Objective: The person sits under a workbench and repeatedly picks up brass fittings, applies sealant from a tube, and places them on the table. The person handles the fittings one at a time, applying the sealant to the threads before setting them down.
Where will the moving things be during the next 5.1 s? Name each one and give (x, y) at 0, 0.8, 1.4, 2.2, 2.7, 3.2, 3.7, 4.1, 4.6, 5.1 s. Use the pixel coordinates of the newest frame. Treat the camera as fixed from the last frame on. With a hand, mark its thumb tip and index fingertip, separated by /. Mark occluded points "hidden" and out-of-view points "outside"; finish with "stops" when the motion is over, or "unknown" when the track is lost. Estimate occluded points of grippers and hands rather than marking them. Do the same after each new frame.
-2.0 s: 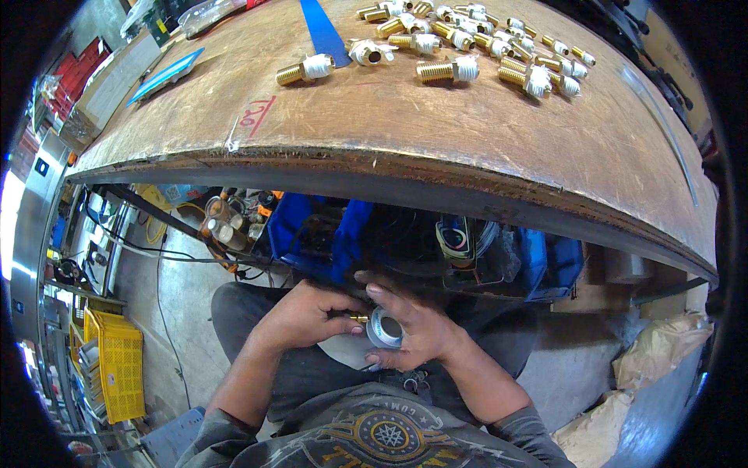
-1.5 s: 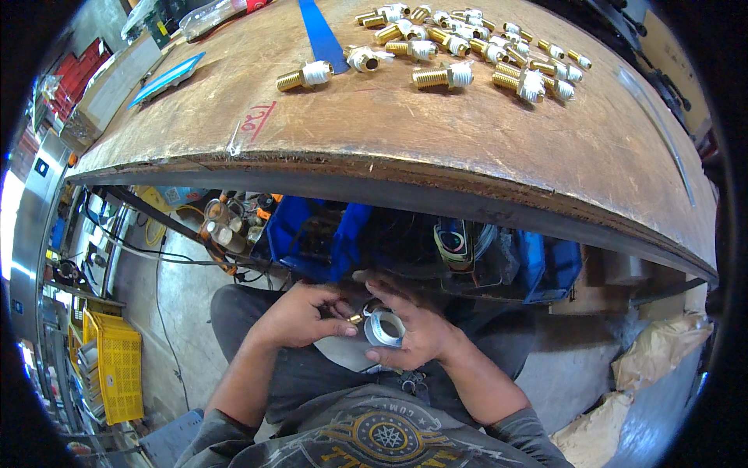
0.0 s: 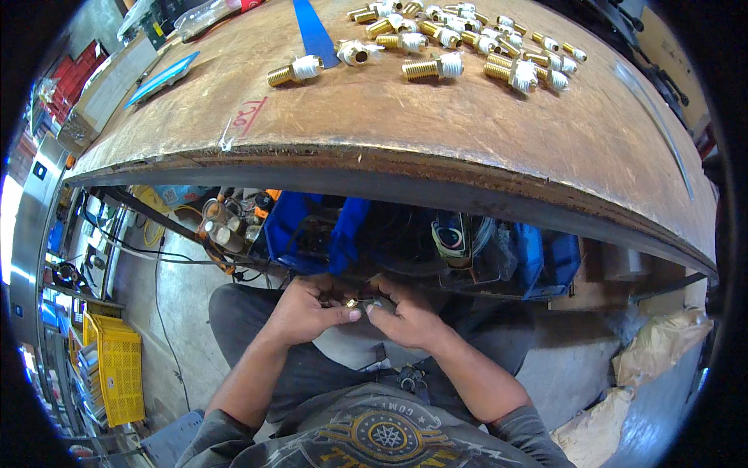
small brass fitting: (352, 304) (357, 312) (359, 305) (351, 289) (353, 298) (358, 299) (355, 321) (347, 295) (351, 292) (356, 300)
left hand: (357, 314)/(353, 294) (355, 321)/(354, 288) (358, 314)/(356, 297) (348, 298)/(350, 282) (357, 303)/(357, 287) (358, 303)/(359, 299) (348, 325)/(353, 324) (348, 302)/(347, 296) (359, 296)/(350, 285) (362, 305)/(355, 290)
right hand: (369, 311)/(366, 292) (367, 304)/(363, 293) (370, 310)/(369, 303) (366, 310)/(362, 283) (366, 298)/(363, 290) (364, 309)/(362, 292) (361, 334)/(353, 308) (357, 325)/(359, 285) (369, 320)/(363, 291) (368, 302)/(367, 292)

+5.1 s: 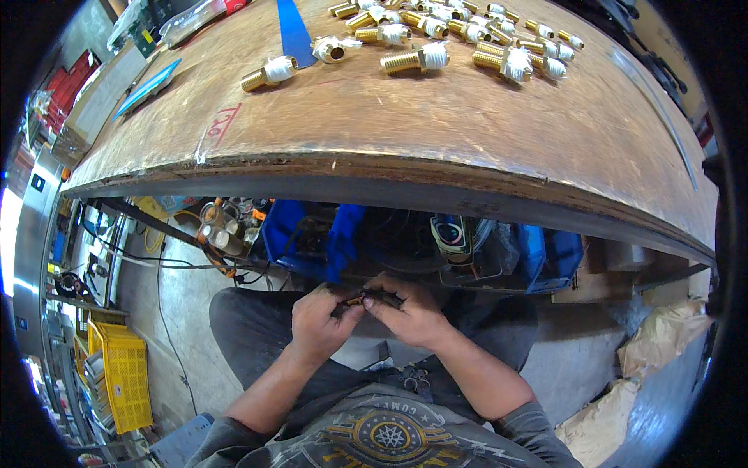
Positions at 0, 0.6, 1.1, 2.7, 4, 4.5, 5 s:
small brass fitting: (355, 301) (359, 305) (347, 291) (345, 283) (361, 299) (361, 310) (352, 299)
roll of white thread seal tape: (385, 300) (383, 310) (376, 309) (380, 312) (390, 297) (387, 316) (381, 310)
left hand: (362, 306)/(354, 291) (350, 309)/(351, 320) (333, 286)/(347, 305) (343, 287)/(345, 283) (360, 307)/(358, 291) (351, 314)/(358, 324) (355, 309)/(348, 302)
right hand: (367, 303)/(366, 293) (365, 318)/(362, 298) (365, 320)/(359, 291) (376, 319)/(367, 289) (369, 298)/(368, 293) (368, 324)/(361, 308) (379, 322)/(368, 298)

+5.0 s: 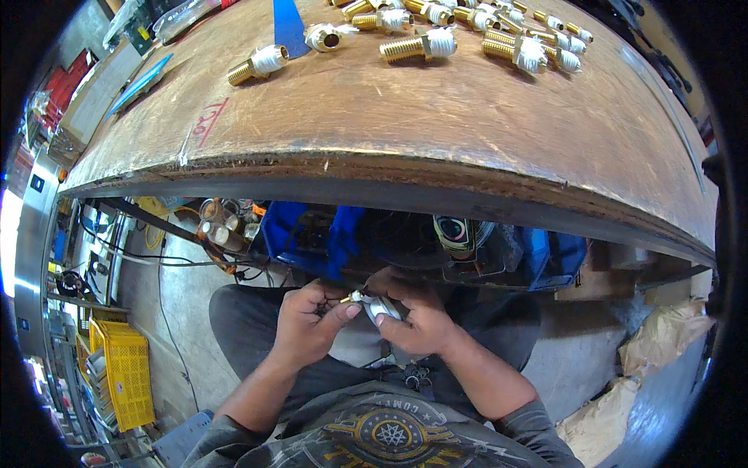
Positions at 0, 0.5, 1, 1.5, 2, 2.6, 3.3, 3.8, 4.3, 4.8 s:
small brass fitting: (352, 298) (350, 292) (357, 292) (363, 290) (355, 296) (351, 279) (362, 293) (362, 293) (355, 281) (363, 290)
roll of white thread seal tape: (382, 310) (375, 310) (386, 299) (389, 295) (382, 308) (387, 299) (390, 297) (389, 305) (387, 300) (391, 297)
left hand: (355, 308)/(348, 301) (355, 302)/(343, 290) (356, 303)/(348, 294) (357, 300)/(358, 297) (350, 299)/(348, 305) (350, 284)/(345, 289) (363, 303)/(358, 288) (354, 297)/(360, 309) (345, 281)/(356, 291) (369, 301)/(355, 295)
right hand: (379, 323)/(368, 297) (378, 325)/(361, 293) (368, 308)/(363, 291) (371, 299)/(367, 285) (368, 316)/(362, 287) (373, 307)/(371, 287) (375, 300)/(374, 289) (371, 306)/(367, 286) (378, 305)/(374, 284) (373, 293)/(374, 286)

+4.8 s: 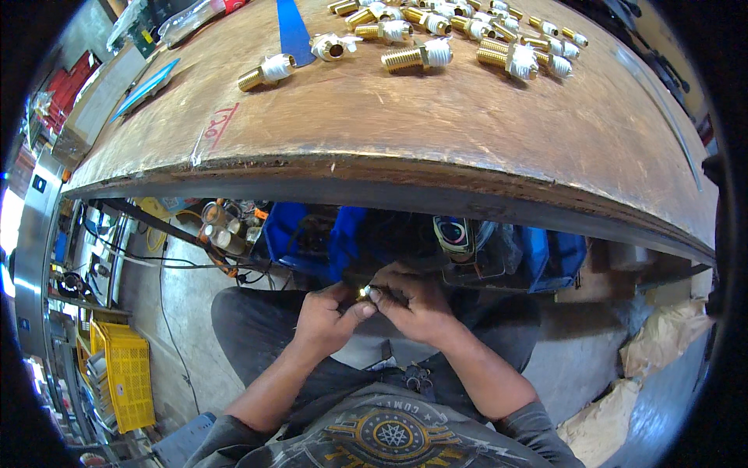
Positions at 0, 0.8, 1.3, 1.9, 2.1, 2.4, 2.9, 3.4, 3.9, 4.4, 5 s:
small brass fitting: (365, 291) (359, 287) (358, 291) (355, 297) (353, 298) (357, 309) (361, 298) (357, 294) (357, 295) (346, 296) (332, 297)
roll of white thread seal tape: (393, 298) (387, 299) (382, 301) (379, 306) (377, 305) (382, 308) (382, 301) (375, 297) (369, 300) (362, 296) (363, 308)
left hand: (371, 302)/(357, 296) (353, 283)/(358, 293) (358, 293)/(364, 272) (352, 306)/(351, 291) (355, 307)/(348, 291) (367, 321)/(354, 302) (364, 312)/(363, 290) (354, 299)/(356, 286) (357, 301)/(358, 287) (355, 299)/(357, 293) (360, 304)/(357, 296)
right hand: (375, 295)/(376, 287) (374, 303)/(377, 288) (369, 305)/(370, 289) (364, 313)/(368, 293) (365, 312)/(369, 293) (366, 312)/(371, 298) (370, 304)/(372, 291) (367, 308)/(374, 280) (362, 310)/(367, 287) (363, 299)/(365, 287) (370, 310)/(372, 307)

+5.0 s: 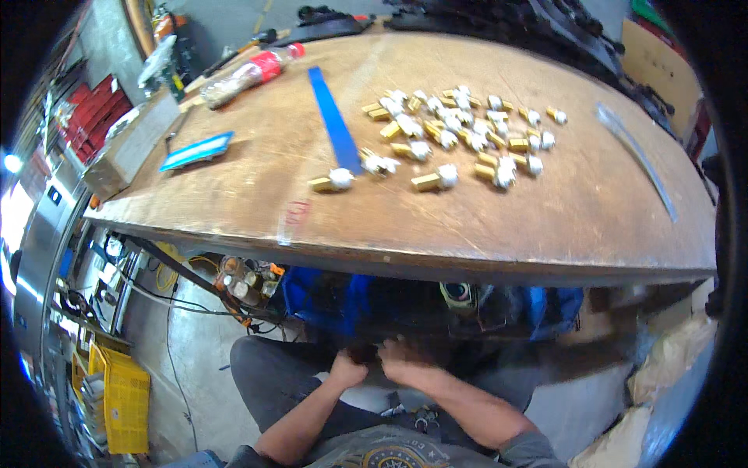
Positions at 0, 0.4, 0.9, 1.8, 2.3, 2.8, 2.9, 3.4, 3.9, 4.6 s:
small brass fitting: (347, 348) (337, 349) (280, 124) (313, 135) (313, 135) (313, 135) (313, 135) (313, 135) (313, 135) hidden
roll of white thread seal tape: (374, 359) (374, 367) (377, 362) (378, 374) (382, 371) (384, 366) (384, 367) (386, 342) (395, 349) (397, 344)
small brass fitting: hidden hidden hidden hidden hidden hidden hidden hidden (371, 337) (384, 347)
left hand: (371, 356)/(368, 349) (350, 351)/(338, 345) (303, 152)/(295, 127) (319, 301)/(316, 291) (334, 301)/(328, 292) (337, 296)/(332, 287) (337, 295)/(332, 285) (339, 289)/(338, 272) (369, 342)/(372, 335) (382, 356)/(380, 332)
right hand: (380, 361)/(382, 359) (372, 376)/(374, 371) (371, 374)/(373, 365) (374, 379)/(376, 373) (376, 379)/(379, 373) (376, 375)/(384, 368) (377, 375)/(384, 369) (374, 344)/(376, 340) (373, 350)/(373, 347) (388, 335)/(387, 335)

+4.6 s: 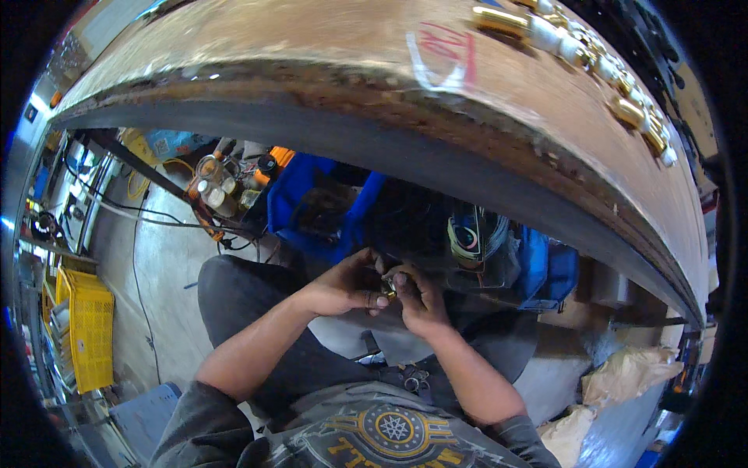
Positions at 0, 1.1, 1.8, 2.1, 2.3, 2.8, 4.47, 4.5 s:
small brass fitting: (388, 291) (383, 280) (382, 287) (379, 289) (378, 281) (376, 273) (379, 277) (378, 280)
left hand: (385, 303)/(384, 271) (378, 292)/(386, 268) (375, 292)/(380, 283) (372, 290)/(376, 286) (371, 281)/(375, 278) (377, 275)/(381, 264) (372, 286)/(382, 272) (372, 287)/(380, 276)
right hand: (394, 277)/(388, 276) (387, 297)/(392, 260) (382, 301)/(390, 264) (382, 303)/(387, 270) (383, 297)/(388, 266) (391, 295)/(394, 262) (391, 285)/(391, 272) (389, 287)/(389, 275)

